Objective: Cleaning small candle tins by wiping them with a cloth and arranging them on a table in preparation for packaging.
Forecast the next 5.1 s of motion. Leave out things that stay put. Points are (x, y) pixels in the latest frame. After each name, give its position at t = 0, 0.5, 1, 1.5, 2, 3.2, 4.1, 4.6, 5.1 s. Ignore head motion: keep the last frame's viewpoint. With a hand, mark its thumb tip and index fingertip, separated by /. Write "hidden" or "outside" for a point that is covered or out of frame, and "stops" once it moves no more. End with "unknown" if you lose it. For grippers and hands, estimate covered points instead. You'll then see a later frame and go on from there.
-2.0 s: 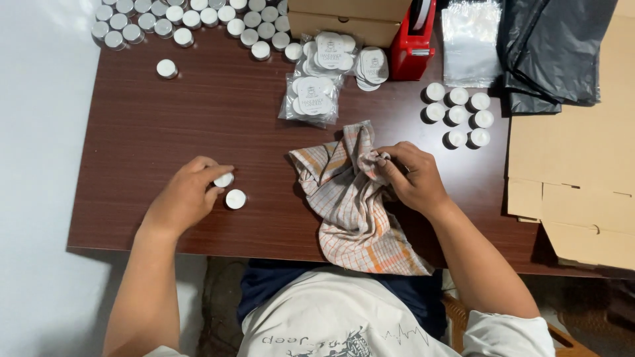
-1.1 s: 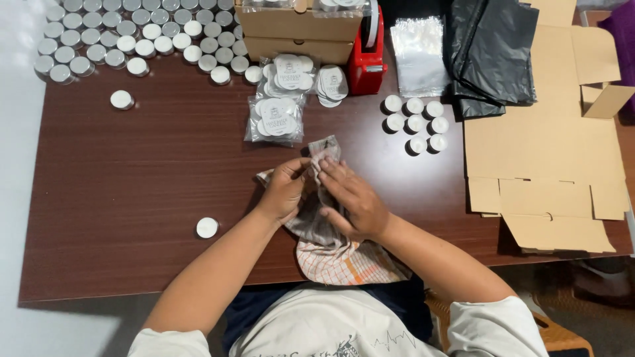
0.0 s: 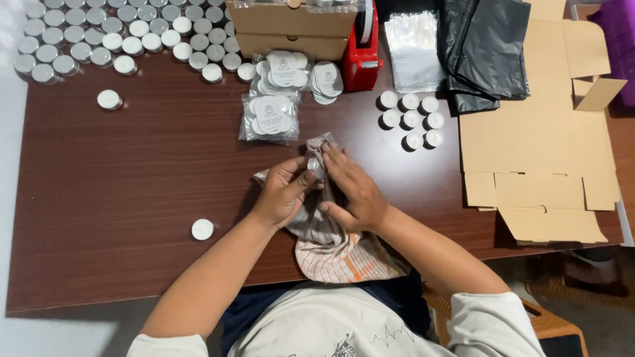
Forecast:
small candle tin: (314, 166) (330, 185) (325, 180) (320, 176) (316, 172) hidden (318, 177) (312, 163) (309, 160)
left hand: (316, 168)/(319, 162) (338, 185)/(340, 178) (314, 172)/(313, 155) (309, 170)/(310, 152) (317, 173)/(318, 159) (315, 174)/(315, 161) (318, 176)/(322, 168) (315, 169)/(313, 152) (311, 167)/(305, 152)
right hand: (319, 205)/(322, 157) (339, 203)/(326, 171) (322, 214)/(317, 172) (315, 222)/(310, 182) (319, 207)/(316, 164) (320, 226)/(314, 179) (322, 214)/(322, 167) (327, 218)/(321, 165) (318, 218)/(321, 162)

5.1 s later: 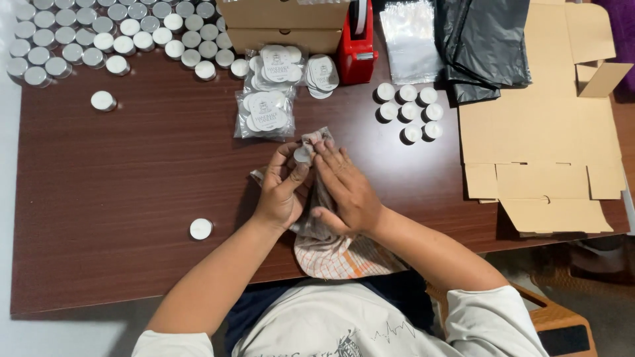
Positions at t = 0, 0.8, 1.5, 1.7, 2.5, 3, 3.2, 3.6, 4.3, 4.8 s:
checkered cloth: (329, 233) (330, 220) (331, 211) (331, 212) (326, 204) (327, 207) (330, 209) (334, 229) (329, 231) (333, 235)
small candle tin: (303, 156) (305, 157) (390, 133) stops
small candle tin: (200, 228) (200, 228) (200, 228) (200, 228) (200, 228) (257, 199) (298, 170) (307, 169) (297, 165) (302, 169)
left hand: (305, 162)/(299, 148) (300, 162)/(302, 148) (346, 194)/(335, 175) (346, 194)/(336, 178) (216, 240)/(192, 200) (254, 192)/(260, 182) (287, 144)/(310, 167) (298, 157)/(307, 161) (306, 144)/(310, 150) (297, 148)/(313, 154)
right hand: (313, 214)/(314, 158) (334, 184)/(323, 149) (391, 131)/(392, 118) (390, 130)/(394, 124) (332, 165)/(340, 129) (344, 149)/(343, 145) (354, 153)/(355, 141) (309, 190)/(305, 151) (304, 210)/(300, 160) (306, 215)/(301, 165)

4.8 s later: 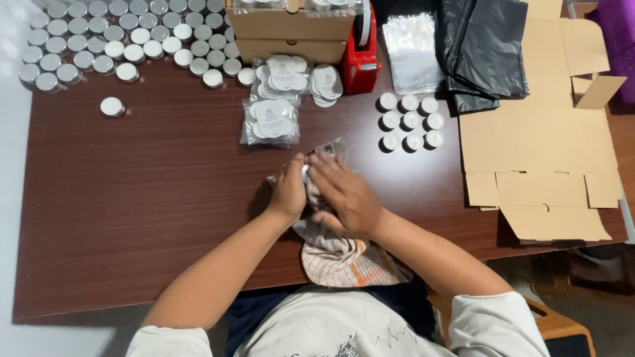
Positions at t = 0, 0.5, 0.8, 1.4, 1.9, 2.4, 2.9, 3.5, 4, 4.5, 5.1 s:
checkered cloth: (337, 240) (338, 240) (337, 225) (339, 222) (339, 223) (338, 228) (338, 236) (338, 232) (339, 231) (338, 232) (334, 229)
small candle tin: (307, 174) (314, 174) (318, 175) (329, 175) (329, 177) hidden hidden (315, 173) (324, 177) (327, 177) hidden
left hand: (301, 153)/(317, 160) (298, 154)/(316, 175) (323, 163)/(331, 165) (337, 187)/(327, 170) (338, 186)/(328, 172) (320, 166)/(319, 150) (311, 166)/(305, 151) (321, 172)/(319, 163) (338, 181)/(331, 172) (341, 181)/(334, 172) (328, 174)/(323, 161)
right hand: (311, 220)/(306, 170) (308, 229)/(304, 173) (337, 174)/(327, 150) (342, 165)/(330, 162) (340, 170)/(327, 164) (327, 184)/(324, 151) (308, 207)/(311, 165) (318, 199)/(322, 153) (321, 199)/(324, 148) (331, 207)/(323, 144) (326, 233)/(315, 165)

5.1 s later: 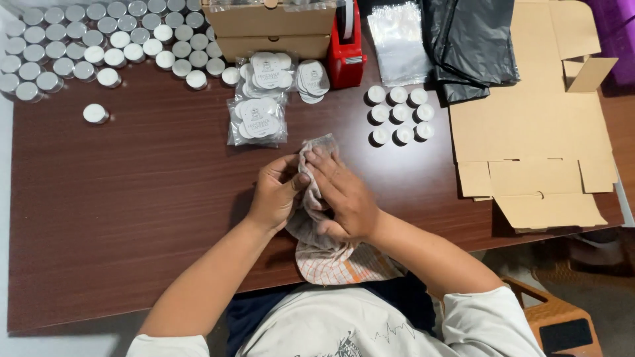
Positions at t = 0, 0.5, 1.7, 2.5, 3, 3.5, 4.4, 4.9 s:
checkered cloth: (325, 230) (326, 229) (332, 219) (330, 218) (321, 222) stops
small candle tin: hidden hidden (367, 161) (427, 150) stops
small candle tin: (196, 78) (196, 78) (196, 78) (196, 78) (196, 78) hidden hidden (205, 211)
small candle tin: (215, 66) (215, 66) (215, 66) (215, 66) (215, 66) (215, 66) (221, 181) (227, 200)
small candle tin: (198, 59) (198, 59) (198, 59) (198, 59) (198, 59) hidden hidden (210, 191)
small candle tin: (182, 49) (182, 49) (182, 49) (182, 49) (182, 49) (182, 50) (183, 157) (191, 176)
small candle tin: (198, 42) (198, 42) (198, 42) (198, 42) (198, 42) (200, 42) (203, 151) (209, 172)
small candle tin: (214, 49) (214, 49) (214, 49) (214, 49) (214, 49) (216, 50) (220, 158) (232, 177)
left hand: (317, 174)/(312, 161) (314, 169)/(311, 160) (324, 182)/(327, 172) (332, 181)/(334, 170) (216, 92)/(215, 88) (225, 84)/(212, 52) (232, 209)/(220, 168) (235, 215)/(216, 176)
right hand: (317, 234)/(304, 166) (318, 214)/(305, 168) (360, 170)/(361, 148) (363, 163)/(375, 140) (316, 186)/(310, 183) stops

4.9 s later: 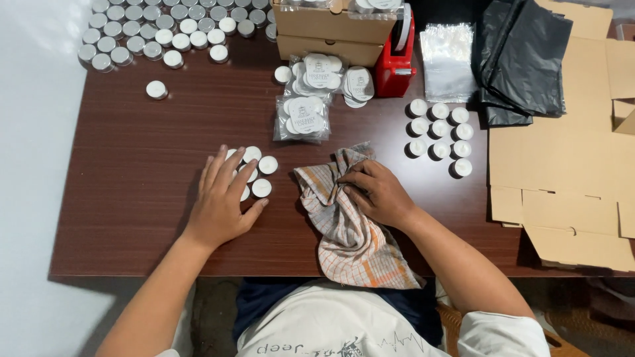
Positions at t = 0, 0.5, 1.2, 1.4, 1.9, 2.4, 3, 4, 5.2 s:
checkered cloth: (345, 220) (346, 220) (347, 221) (347, 220) (347, 222) (360, 223) stops
small candle tin: (261, 187) (261, 187) (267, 180) (269, 186) (284, 178) (366, 167) hidden hidden hidden
left hand: (266, 201)/(256, 161) (272, 200)/(265, 166) (270, 192)/(272, 175) (272, 194)/(274, 184) (280, 183)/(283, 173) (363, 170)/(362, 152) (353, 169)/(356, 163) (355, 173)/(352, 173) (338, 156)/(346, 152)
right hand: (345, 186)/(340, 180) (345, 186)/(340, 179) (346, 185)/(340, 179) (346, 185)/(340, 179) (348, 183)/(341, 179) (384, 166)/(394, 156) (356, 182)/(353, 171) (360, 186)/(349, 180) (343, 201)/(329, 191)

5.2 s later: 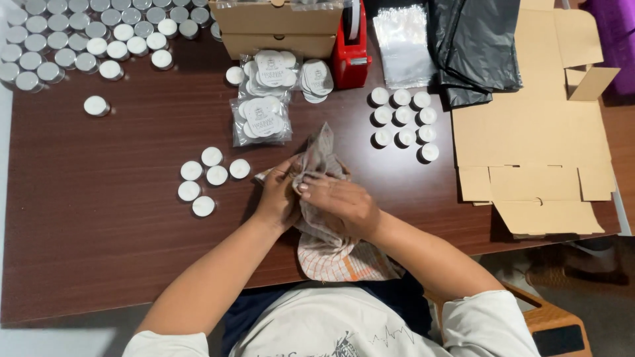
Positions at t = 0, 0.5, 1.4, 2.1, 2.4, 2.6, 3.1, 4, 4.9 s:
small candle tin: hidden hidden hidden (318, 178) (319, 181) (317, 179) (321, 185) (311, 168) (311, 173)
left hand: (304, 157)/(312, 151) (304, 158)/(312, 155) (314, 164)/(318, 163) (317, 175)/(316, 177) (323, 180)/(319, 175) (328, 181)/(320, 173) (332, 196)/(325, 163) (305, 166)/(310, 156) (312, 171)/(313, 161)
right hand: (311, 205)/(296, 197) (307, 208)/(304, 163) (312, 198)/(304, 159) (330, 183)/(318, 146) (330, 188)/(316, 149) (333, 190)/(316, 157) (336, 188)/(315, 167) (328, 179)/(315, 152) (325, 183)/(312, 149)

